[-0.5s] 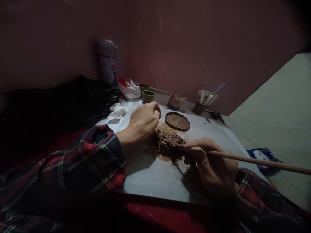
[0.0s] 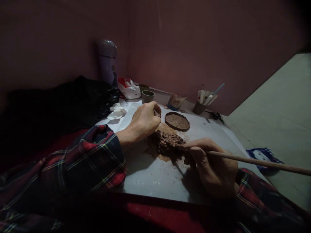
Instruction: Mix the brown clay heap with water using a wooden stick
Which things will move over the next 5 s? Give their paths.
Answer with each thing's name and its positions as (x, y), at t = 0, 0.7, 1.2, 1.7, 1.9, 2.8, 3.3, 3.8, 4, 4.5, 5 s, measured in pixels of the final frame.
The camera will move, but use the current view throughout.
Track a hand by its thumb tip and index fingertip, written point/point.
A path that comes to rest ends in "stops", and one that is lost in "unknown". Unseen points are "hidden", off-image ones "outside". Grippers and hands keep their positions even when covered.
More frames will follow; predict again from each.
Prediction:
long wooden stick: (243, 159) (243, 161) (242, 161) (240, 162) (240, 163) (238, 165) (236, 169) (234, 171) (234, 171) (234, 173) (233, 174)
left hand: (157, 118)/(161, 114) (161, 120)/(163, 118) (163, 116)/(164, 117) (159, 120)/(164, 117) (159, 120)/(164, 117) (158, 119)/(164, 117) (160, 118)/(166, 118) (162, 117)/(165, 119) (162, 118)/(166, 119) stops
right hand: (191, 150)/(185, 152) (192, 150)/(186, 153) (191, 150)/(186, 154) (190, 150)/(185, 154) (190, 150)/(185, 154) (188, 151)/(184, 154) (188, 153)/(183, 156) (187, 152)/(183, 157) (186, 152)/(183, 158) (185, 154)/(181, 160) (185, 155)/(182, 160)

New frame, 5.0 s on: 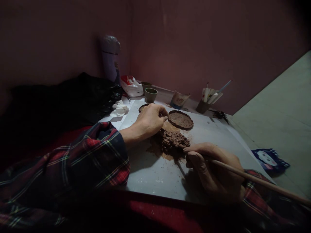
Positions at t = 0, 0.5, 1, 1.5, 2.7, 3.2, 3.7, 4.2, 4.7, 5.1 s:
long wooden stick: (243, 175) (243, 176) (239, 176) (237, 176) (239, 185) (235, 186) (221, 188) (217, 190) (210, 190) (207, 192)
left hand: (165, 118)/(169, 119) (166, 118)/(169, 119) (166, 119)/(170, 120) (166, 119)/(170, 120) (165, 120)/(169, 122) (167, 121)/(170, 123) (169, 123)/(172, 125) stops
right hand: (190, 153)/(186, 158) (189, 153)/(186, 158) (189, 154)/(185, 159) (188, 154)/(185, 159) (185, 156)/(182, 159) (184, 158)/(182, 161) (181, 160)/(179, 165) (179, 162)/(178, 167) (177, 163)/(176, 168) (175, 166)/(175, 169)

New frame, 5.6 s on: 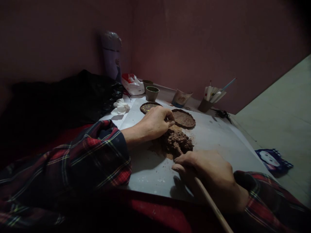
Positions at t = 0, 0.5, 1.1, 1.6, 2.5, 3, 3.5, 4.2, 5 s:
long wooden stick: (206, 194) (211, 195) (308, 152) (293, 129) (302, 129) (309, 132) (301, 142) (292, 129) (296, 146)
left hand: (173, 122)/(174, 124) (172, 122)/(174, 124) (172, 110)/(172, 114) (171, 110)/(172, 113) (171, 111)/(171, 114) (171, 111)/(172, 114) (169, 100)/(169, 109) (167, 98)/(168, 105) (169, 99)/(169, 107)
right hand: (174, 169)/(179, 174) (176, 167)/(177, 169) (213, 138)/(203, 146) (208, 128)/(199, 141) (215, 125)/(206, 136) (212, 130)/(203, 141) (201, 136)/(197, 147) (205, 126)/(201, 140) (205, 125)/(199, 139)

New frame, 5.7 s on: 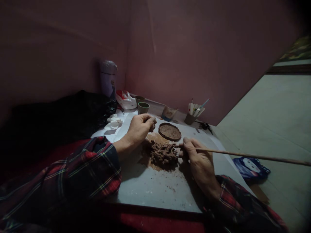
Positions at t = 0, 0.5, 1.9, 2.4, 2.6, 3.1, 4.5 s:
long wooden stick: (242, 155) (244, 159) (242, 160) (243, 151) (233, 152) (235, 156) (240, 167)
left hand: (157, 118)/(157, 124) (157, 119)/(158, 125) (158, 122)/(159, 127) (158, 121)/(158, 127) (158, 122)/(159, 127) (158, 131)/(159, 134) (145, 129)/(146, 131)
right hand: (184, 138)/(181, 148) (196, 140)/(188, 152) (183, 142)/(179, 153) (195, 135)/(188, 145) (181, 137)/(182, 149) (183, 139)/(179, 151) (194, 141)/(184, 150)

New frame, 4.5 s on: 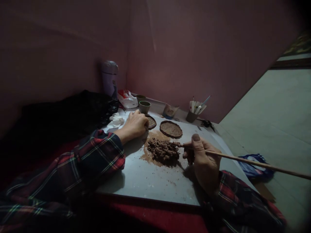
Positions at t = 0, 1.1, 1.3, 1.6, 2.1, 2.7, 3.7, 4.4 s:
long wooden stick: (240, 160) (237, 152) (236, 152) (236, 152) (236, 152) (236, 153) (234, 156) (237, 154)
left hand: (146, 127)/(147, 129) (145, 125)/(146, 127) (143, 121)/(144, 122) (142, 125)/(144, 126) (144, 126)/(143, 126) (146, 127)/(145, 128) stops
right hand: (194, 136)/(185, 146) (194, 132)/(186, 141) (194, 132)/(186, 141) (192, 131)/(185, 141) (192, 133)/(185, 142) (191, 134)/(185, 144) (186, 136)/(181, 145) (183, 136)/(179, 148)

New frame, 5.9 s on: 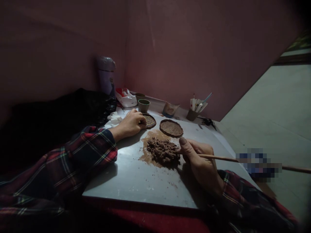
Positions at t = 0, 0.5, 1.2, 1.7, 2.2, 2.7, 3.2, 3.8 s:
long wooden stick: (242, 161) (238, 168) (238, 172) (230, 189) (226, 182) (233, 178) (232, 159) (234, 169)
right hand: (181, 139)/(182, 157) (195, 142)/(186, 155) (185, 143)/(175, 157) (183, 156)/(177, 172) (196, 151)/(181, 167) (186, 144)/(177, 156) (201, 134)/(186, 148) (182, 149)/(186, 163)

